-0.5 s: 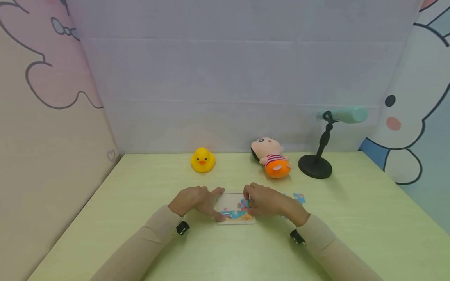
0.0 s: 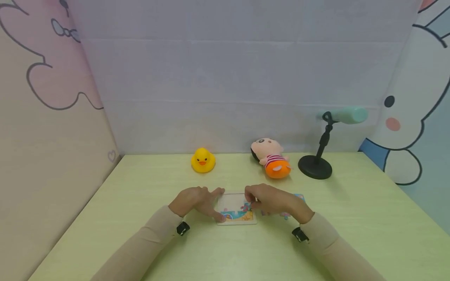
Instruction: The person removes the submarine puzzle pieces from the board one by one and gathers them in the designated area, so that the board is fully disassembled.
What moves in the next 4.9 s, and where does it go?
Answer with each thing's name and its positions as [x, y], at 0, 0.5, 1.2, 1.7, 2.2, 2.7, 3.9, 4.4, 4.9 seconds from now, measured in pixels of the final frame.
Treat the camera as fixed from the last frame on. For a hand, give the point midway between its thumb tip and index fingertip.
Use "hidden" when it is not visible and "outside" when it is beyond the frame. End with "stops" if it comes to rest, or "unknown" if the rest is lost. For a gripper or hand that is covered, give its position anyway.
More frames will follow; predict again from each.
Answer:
pink and blue puzzle piece: [247, 207] [253, 208] [263, 208] [273, 207] [285, 210] [296, 213] [303, 211] stops
right hand: [249, 205] [255, 205] [266, 205] [276, 204] [288, 207] [298, 209] [306, 208] [298, 203] [278, 195]

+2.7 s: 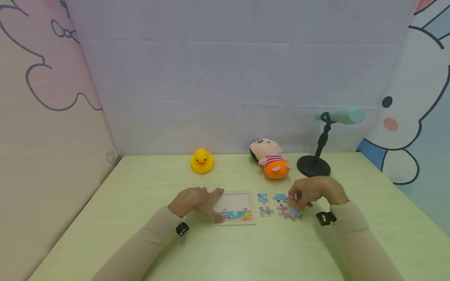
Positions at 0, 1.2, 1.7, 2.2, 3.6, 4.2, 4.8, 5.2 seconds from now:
right hand: [296, 209] [304, 208] [296, 203] [277, 195] [230, 212] [227, 217] [224, 214] [224, 207]

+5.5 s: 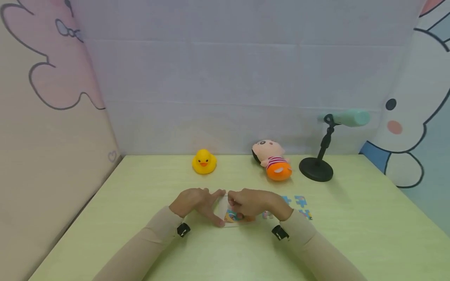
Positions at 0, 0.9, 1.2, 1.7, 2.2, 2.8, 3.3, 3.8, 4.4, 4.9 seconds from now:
blue and orange striped corner puzzle piece: [231, 215] [241, 216] [245, 218] [245, 219] [246, 219] [254, 222] [266, 229] [271, 230] stops
right hand: [232, 210] [242, 208] [247, 210] [248, 211] [248, 211] [254, 216] [266, 221] [269, 223] [263, 217] [251, 214]

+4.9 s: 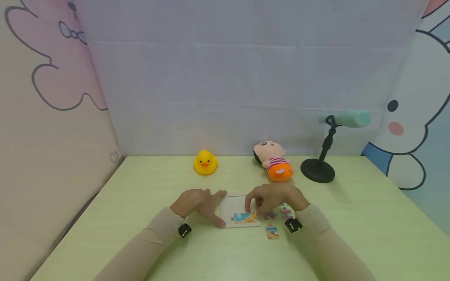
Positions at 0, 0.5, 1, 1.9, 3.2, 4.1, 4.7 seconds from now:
blue puzzle piece with yellow edge: [240, 218] [240, 218] [239, 217] [251, 210] [286, 219] [291, 230] [292, 229]
right hand: [252, 215] [244, 218] [243, 218] [253, 209] [289, 217] [293, 225] [295, 223]

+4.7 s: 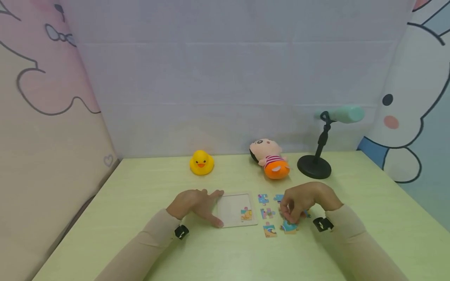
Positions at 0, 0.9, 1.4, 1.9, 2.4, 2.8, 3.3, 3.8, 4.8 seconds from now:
yellow-orange corner puzzle piece: [247, 215] [247, 215] [247, 215] [247, 215] [247, 215] [247, 217] [247, 215] [263, 206] [305, 220]
right hand: [292, 222] [280, 214] [266, 208] [256, 211] [249, 216] [246, 218] [246, 213] [260, 204] [299, 214]

